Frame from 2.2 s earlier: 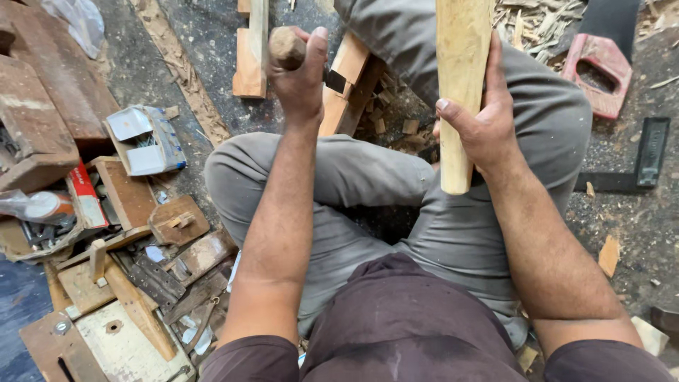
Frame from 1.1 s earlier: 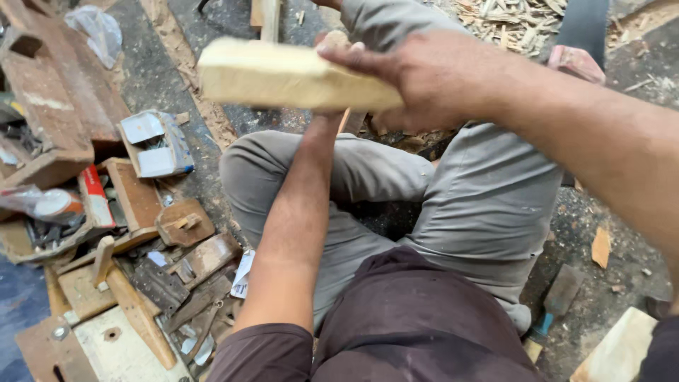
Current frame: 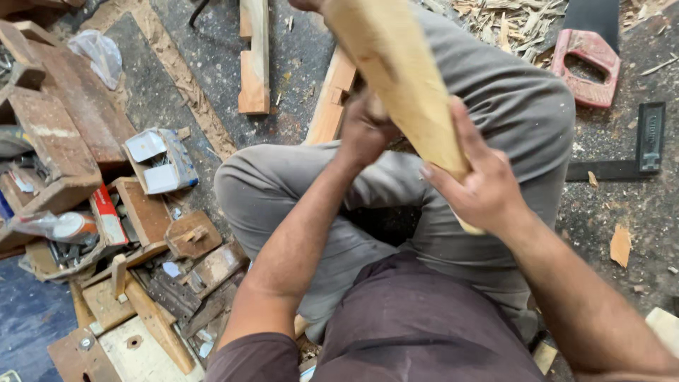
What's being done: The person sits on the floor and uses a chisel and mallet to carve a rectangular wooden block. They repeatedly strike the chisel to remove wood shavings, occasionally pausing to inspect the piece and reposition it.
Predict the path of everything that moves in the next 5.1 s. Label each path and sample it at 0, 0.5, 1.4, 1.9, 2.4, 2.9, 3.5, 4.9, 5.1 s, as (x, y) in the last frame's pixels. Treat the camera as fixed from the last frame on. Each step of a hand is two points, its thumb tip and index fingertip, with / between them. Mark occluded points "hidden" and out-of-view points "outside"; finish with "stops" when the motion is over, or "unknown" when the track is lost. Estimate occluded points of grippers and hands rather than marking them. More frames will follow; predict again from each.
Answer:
pale wooden club mallet: (403, 90) (496, 92) (389, 12) (333, 25) (384, 56) (323, 44) outside (517, 120) (496, 124)
wooden-handled chisel: (376, 109) (292, 71) (287, 61) (316, 68) (297, 63) hidden hidden (296, 101) (303, 103)
left hand: (397, 107)/(387, 91) (307, 50)/(297, 55) (303, 47)/(300, 52) (336, 62)/(328, 56) (315, 51)/(305, 47) (288, 61)/(284, 44) (293, 50)/(288, 37) (310, 118)/(305, 60) (315, 115)/(311, 56)
right hand: (430, 170)/(460, 96) (490, 167)/(536, 105) (362, 75)/(336, 12) (366, 103)/outside (403, 134)/(456, 32) (409, 162)/(466, 25) (318, 84)/outside (483, 193)/(552, 130) (476, 214)/(518, 140)

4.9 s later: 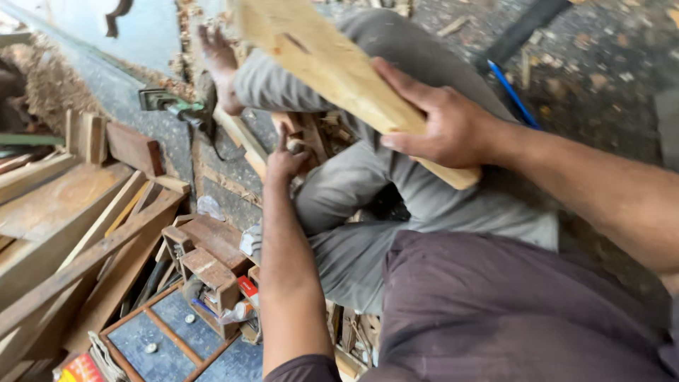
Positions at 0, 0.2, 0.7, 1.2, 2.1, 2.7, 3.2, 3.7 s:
pale wooden club mallet: (345, 80) (330, 100) (363, 86) (499, 37) (170, 172) (140, 205) (203, 155) (355, 46)
wooden-handled chisel: (296, 151) (300, 148) (226, 165) (247, 156) (261, 147) hidden hidden (304, 118)
left hand: (313, 153)/(280, 120) (314, 148)/(280, 115) (243, 147)/(227, 146) (248, 137)/(243, 142) (271, 126)/(260, 130) (283, 124)/(279, 125) (289, 120)/(282, 117) (309, 107)/(297, 107)
right hand: (389, 145)/(379, 56) (390, 169)/(372, 84) (424, 151)/(395, 66) (529, 86)/(547, 98) (225, 182)/(157, 154) (210, 210)/(144, 174) (289, 168)/(242, 137) (406, 87)/(369, 7)

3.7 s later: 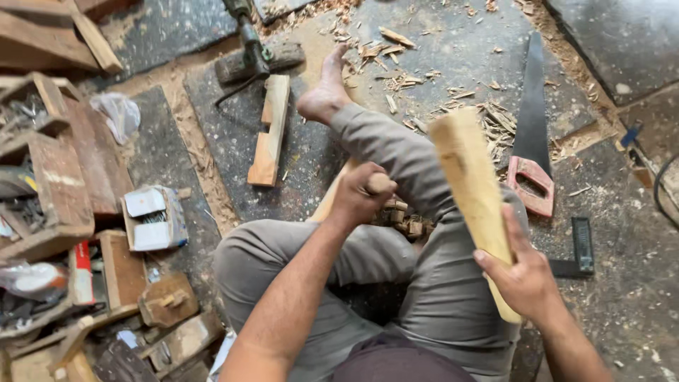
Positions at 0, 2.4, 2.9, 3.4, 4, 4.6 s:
pale wooden club mallet: (473, 202) (562, 227) (500, 184) (410, 135) (485, 148) (373, 162)
wooden-handled chisel: (378, 188) hidden (361, 138) (350, 155) (354, 150) (350, 155)
left hand: (391, 188)/(381, 177) (373, 141)/(365, 144) (375, 134)/(361, 140) (367, 147)/(355, 146) (373, 152)/(355, 145) (378, 158)/(366, 136)
right hand: (479, 253)/(510, 201) (528, 228)/(616, 166) (466, 218)/(512, 141) (432, 191)/(446, 123) (430, 195)/(445, 146) (408, 217)/(415, 159)

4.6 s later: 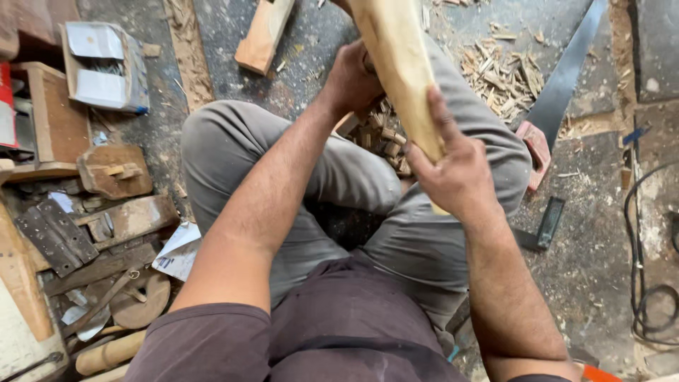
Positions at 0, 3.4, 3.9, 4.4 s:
pale wooden club mallet: (403, 74) (443, 116) (408, 102) (532, 151)
right hand: (420, 150)/(452, 85) (419, 110)/(440, 67) (408, 121)/(432, 71) (468, 207)/(506, 172)

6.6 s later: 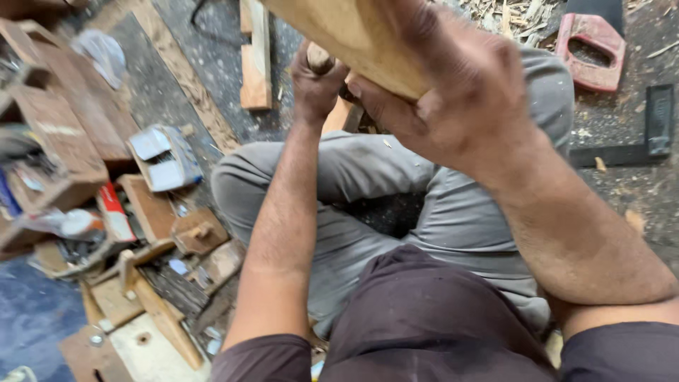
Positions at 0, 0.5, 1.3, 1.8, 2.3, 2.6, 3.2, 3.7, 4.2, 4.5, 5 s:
pale wooden club mallet: (345, 37) (387, 54) (310, 50) (339, 43) (343, 40) (358, 54) (320, 33) (330, 33) (327, 27) (327, 30) (310, 18)
wooden-handled chisel: (319, 59) (289, 29) (295, 58) (299, 73) (295, 73) (305, 76) hidden hidden hidden (298, 79) (290, 78)
left hand: (344, 62)/(338, 51) (317, 37)/(306, 21) (332, 87)/(310, 60) (336, 67)/(330, 55) (333, 66)/(327, 55) (327, 74)/(318, 57) (333, 76)/(330, 61) (324, 81)/(310, 57) (341, 72)/(337, 59) (337, 69)/(334, 55) (330, 68)/(318, 56)
right hand: (374, 102)/(382, 18) (420, 138)/(459, 46) (381, 123)/(397, 34) (392, 124)/(386, 39) (394, 125)/(426, 38) (407, 129)/(402, 52) (401, 131)/(422, 49) (422, 140)/(483, 65) (395, 119)/(400, 38) (386, 116)/(382, 37) (366, 102)/(373, 17)

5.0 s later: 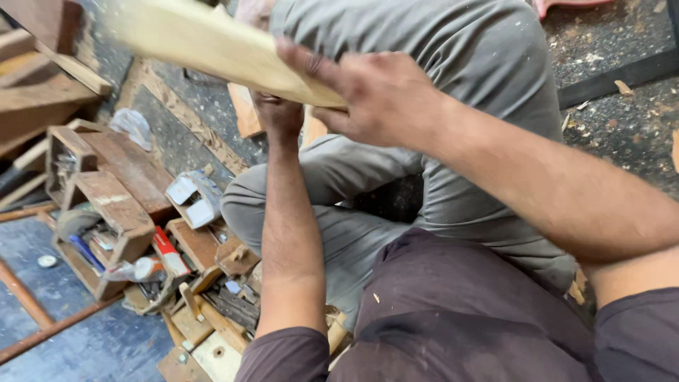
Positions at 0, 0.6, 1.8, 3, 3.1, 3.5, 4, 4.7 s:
pale wooden club mallet: (233, 53) (284, 52) (675, 80) hidden hidden (592, 133) stops
wooden-handled chisel: (267, 98) hidden (285, 82) (487, 31) (484, 44) (473, 66) (477, 55) (472, 60)
notched rectangular wooden block: (314, 125) (314, 125) (314, 125) (329, 52) (333, 52) (363, 51) (291, 44) (330, 61)
left hand: (301, 76)/(287, 68) (296, 62)/(284, 49) (260, 54)/(254, 54) (331, 82)/(301, 66) (341, 95)/(306, 69) (347, 100)/(332, 69) (299, 45)/(289, 40) (334, 85)/(312, 56)
right hand: (312, 109)/(278, 35) (347, 113)/(325, 33) (637, 138)/outside (462, 92)/(457, 54) (458, 90)/(454, 57) (453, 105)/(450, 77) (453, 98)/(453, 70) (452, 99)/(449, 73)

